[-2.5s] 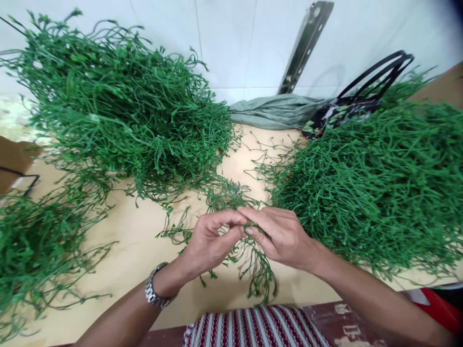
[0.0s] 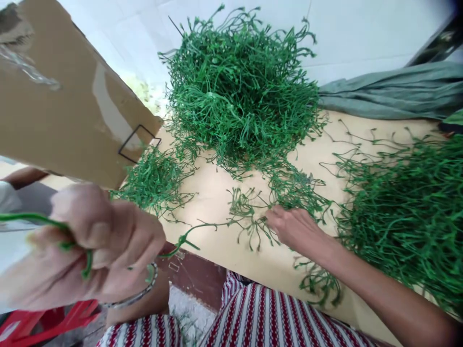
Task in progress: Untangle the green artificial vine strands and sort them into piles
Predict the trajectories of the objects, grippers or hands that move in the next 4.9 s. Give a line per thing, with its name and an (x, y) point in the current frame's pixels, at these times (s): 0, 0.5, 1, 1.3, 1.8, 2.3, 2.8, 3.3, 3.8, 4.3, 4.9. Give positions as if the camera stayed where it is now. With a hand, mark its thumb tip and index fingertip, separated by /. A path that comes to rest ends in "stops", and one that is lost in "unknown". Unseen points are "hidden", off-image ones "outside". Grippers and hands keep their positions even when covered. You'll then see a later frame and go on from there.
green artificial vine strand: (170, 251) (160, 184) (157, 161) hidden hidden hidden hidden hidden hidden hidden hidden
tangled bunch of green vine strands: (250, 214) (250, 214) (250, 214) (250, 214) (283, 203) (218, 167) (279, 199) (357, 224) (363, 228) (365, 233) (336, 228)
right hand: (283, 220)/(272, 221) (271, 225)/(255, 221) (272, 223)/(260, 222) (281, 227)/(267, 223) (297, 204)/(291, 188) (288, 221)/(279, 203) (318, 222)/(301, 204) (369, 224)/(359, 199) (350, 225)/(340, 208) (359, 230)/(356, 237) outside

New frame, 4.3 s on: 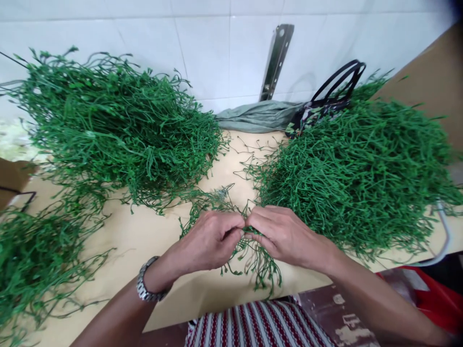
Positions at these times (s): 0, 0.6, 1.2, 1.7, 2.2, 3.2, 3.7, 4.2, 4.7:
tangled bunch of green vine strands: (245, 236) (229, 240) (234, 228) (232, 229) (236, 225) (250, 256) (224, 229) (192, 216) outside
left hand: (236, 229)/(238, 244) (226, 247)/(229, 262) (235, 209)/(239, 210) (235, 210)/(237, 207) (235, 219)/(242, 219) (246, 254)/(248, 280) (234, 209)/(233, 211) (182, 199)/(184, 196) unknown
right hand: (251, 230)/(254, 235) (307, 205)/(308, 222) (319, 161)/(317, 148) (242, 221)/(234, 190) (241, 223)/(250, 229) (252, 262)/(267, 269) (258, 224)/(254, 228) (220, 228)/(215, 223) (223, 232)/(214, 226)

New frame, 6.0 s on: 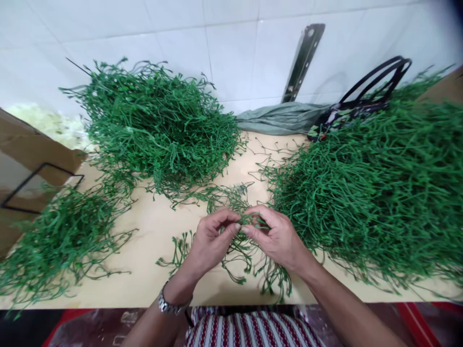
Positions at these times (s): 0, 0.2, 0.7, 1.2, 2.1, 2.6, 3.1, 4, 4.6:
tangled bunch of green vine strands: (235, 236) (244, 241) (242, 242) (235, 244) (230, 239) (228, 249) (228, 246) (241, 245) (246, 248)
left hand: (241, 225)/(243, 226) (252, 231)/(251, 232) (250, 229)/(253, 225) (238, 218)/(234, 223) (242, 206)/(240, 209) (243, 229)/(238, 230) (237, 223)/(236, 228) (233, 246)/(222, 252) (245, 246)/(235, 264)
right hand: (244, 227)/(243, 217) (251, 233)/(247, 228) (250, 238)/(252, 246) (237, 227)/(241, 239) (237, 228)/(236, 222) (240, 232)/(243, 230) (244, 229)/(239, 227) (244, 245)/(252, 250) (251, 228)/(251, 239)

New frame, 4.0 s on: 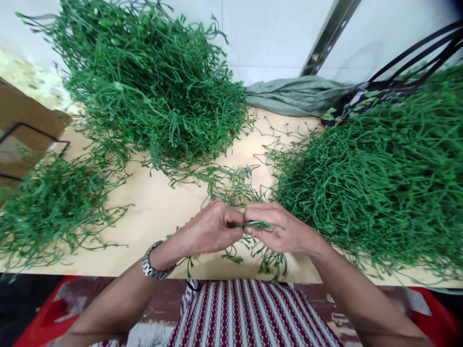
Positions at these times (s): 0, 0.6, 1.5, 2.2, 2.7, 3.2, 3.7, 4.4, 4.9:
tangled bunch of green vine strands: (245, 228) (252, 233) (241, 220) (238, 232) (202, 239) (218, 227) (222, 229) (231, 225) (244, 234)
left hand: (237, 230)/(225, 235) (250, 231)/(239, 248) (237, 210)/(237, 225) (244, 226)/(244, 230) (236, 207)/(233, 212) (231, 209)/(232, 206) (234, 208)/(237, 208) (239, 229)/(240, 231) (234, 230)/(237, 238)
right hand: (248, 229)/(256, 234) (260, 213)/(258, 224) (244, 215)/(242, 219) (248, 223)/(243, 233) (285, 195)/(275, 201) (242, 215)/(237, 217) (237, 215)/(236, 214) (240, 225)/(243, 230) (247, 235)/(250, 239)

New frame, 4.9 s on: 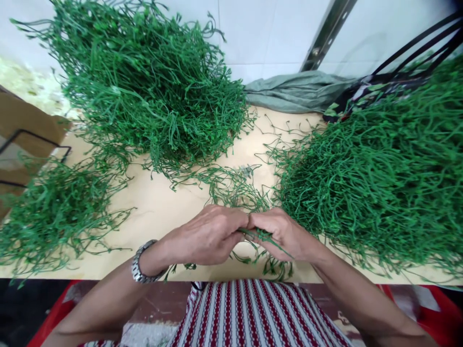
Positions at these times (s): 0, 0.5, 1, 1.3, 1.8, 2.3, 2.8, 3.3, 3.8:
tangled bunch of green vine strands: (247, 236) (246, 239) (218, 241) (221, 240) (226, 238) (226, 238) (227, 234) (235, 232) (235, 228)
left hand: (238, 233)/(241, 241) (238, 238)/(236, 253) (246, 205)/(240, 205) (245, 204)/(240, 201) (243, 197)/(235, 198) (244, 195)/(234, 200) (243, 189)/(234, 189) (248, 180)/(238, 179) (246, 179)/(240, 180)
right hand: (251, 238)/(254, 241) (264, 244)/(271, 253) (243, 201)/(240, 205) (237, 213)/(236, 213) (240, 210)/(240, 217) (241, 215)/(236, 219) (247, 200)/(245, 206) (241, 198)/(236, 196) (246, 196)/(246, 198)

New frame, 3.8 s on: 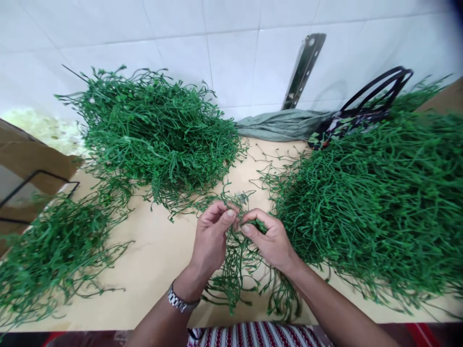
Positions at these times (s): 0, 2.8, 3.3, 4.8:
tangled bunch of green vine strands: (233, 260) (207, 237) (226, 244) (226, 244)
light green artificial vine sprig: hidden hidden (243, 177) (254, 214)
left hand: (239, 211)/(234, 212) (207, 189)/(207, 191) (223, 195)/(220, 173) (235, 232)/(234, 233)
right hand: (241, 226)/(241, 228) (308, 220)/(297, 210) (240, 223)/(251, 233) (234, 227)/(230, 224)

